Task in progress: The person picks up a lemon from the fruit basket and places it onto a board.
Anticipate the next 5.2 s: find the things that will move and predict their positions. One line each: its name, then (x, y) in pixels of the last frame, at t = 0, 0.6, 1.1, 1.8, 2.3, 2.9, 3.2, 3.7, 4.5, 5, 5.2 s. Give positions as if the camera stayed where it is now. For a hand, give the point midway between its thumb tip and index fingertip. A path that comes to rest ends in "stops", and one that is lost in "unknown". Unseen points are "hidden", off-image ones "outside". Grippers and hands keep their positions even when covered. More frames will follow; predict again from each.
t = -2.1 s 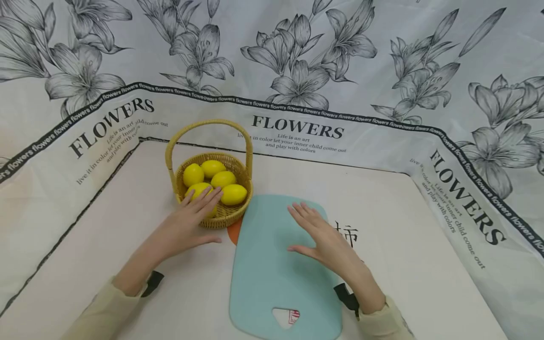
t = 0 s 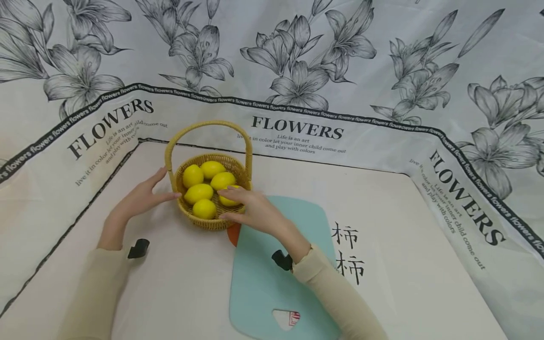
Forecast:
yellow lemon: (205, 209) (205, 209) (203, 208) (201, 208) (202, 206) (207, 203) (213, 198) (225, 196) (260, 195) (269, 202) (270, 204)
left hand: (182, 179) (192, 177) (193, 178) unknown
right hand: (228, 205) (212, 206) (213, 207) (210, 208) (210, 205) (215, 201) (222, 198) (234, 194) (267, 192) (276, 199) (275, 201)

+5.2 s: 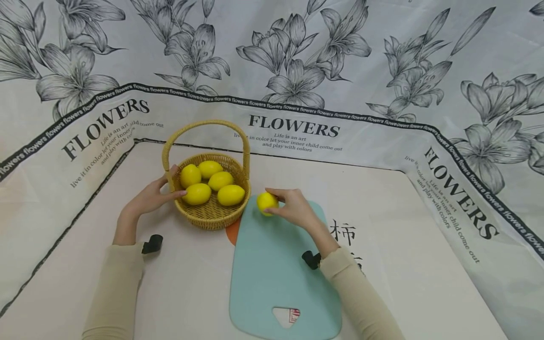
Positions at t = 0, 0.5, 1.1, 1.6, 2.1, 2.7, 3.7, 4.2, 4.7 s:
right hand: (273, 200) (269, 202) (265, 201) (263, 202) (263, 199) (262, 199) (257, 192) (243, 189) (235, 189)

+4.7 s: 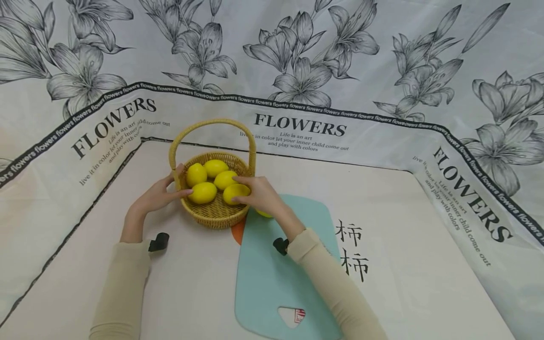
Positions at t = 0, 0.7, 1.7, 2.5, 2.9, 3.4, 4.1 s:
yellow lemon: (236, 194) (235, 194) (233, 194) (231, 189) (237, 186) (257, 190) (290, 195)
right hand: (241, 189) (237, 189) (237, 192) (237, 187) (244, 184) (264, 187) (295, 192)

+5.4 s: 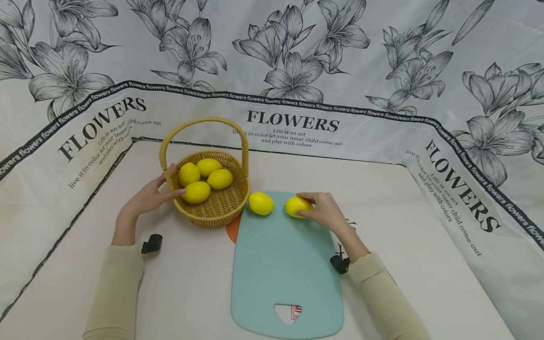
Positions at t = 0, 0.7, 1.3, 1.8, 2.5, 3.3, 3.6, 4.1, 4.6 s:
right hand: (304, 203) (301, 204) (298, 204) (298, 205) (293, 198) (270, 190) (261, 189) (244, 188) (228, 188)

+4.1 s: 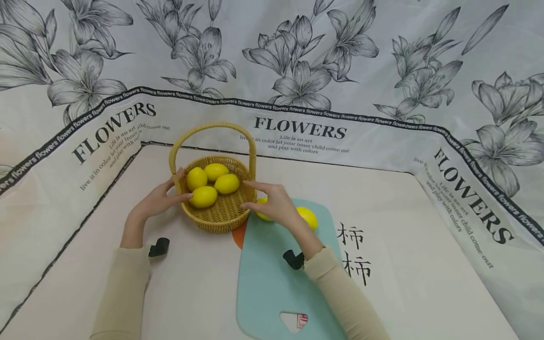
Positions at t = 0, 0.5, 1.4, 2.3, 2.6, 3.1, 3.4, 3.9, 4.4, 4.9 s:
right hand: (251, 193) (235, 193) (216, 190) (209, 190) (209, 190) (210, 193) (210, 196) (210, 196) (214, 193) (218, 188)

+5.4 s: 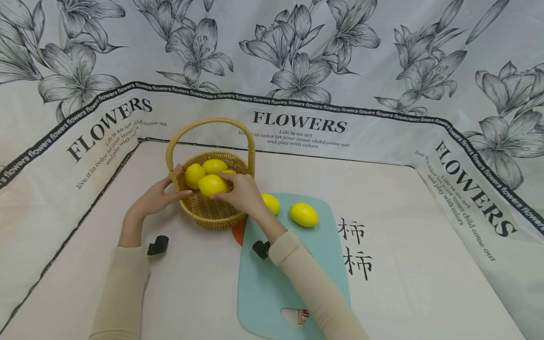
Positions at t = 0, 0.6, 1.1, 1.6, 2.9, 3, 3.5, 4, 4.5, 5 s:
yellow lemon: (212, 186) (222, 188) (232, 193) (242, 200) (262, 216) (264, 218) (265, 227) stops
right hand: (222, 184) (233, 186) (242, 192) (251, 197) (272, 215) (273, 217) (274, 226) stops

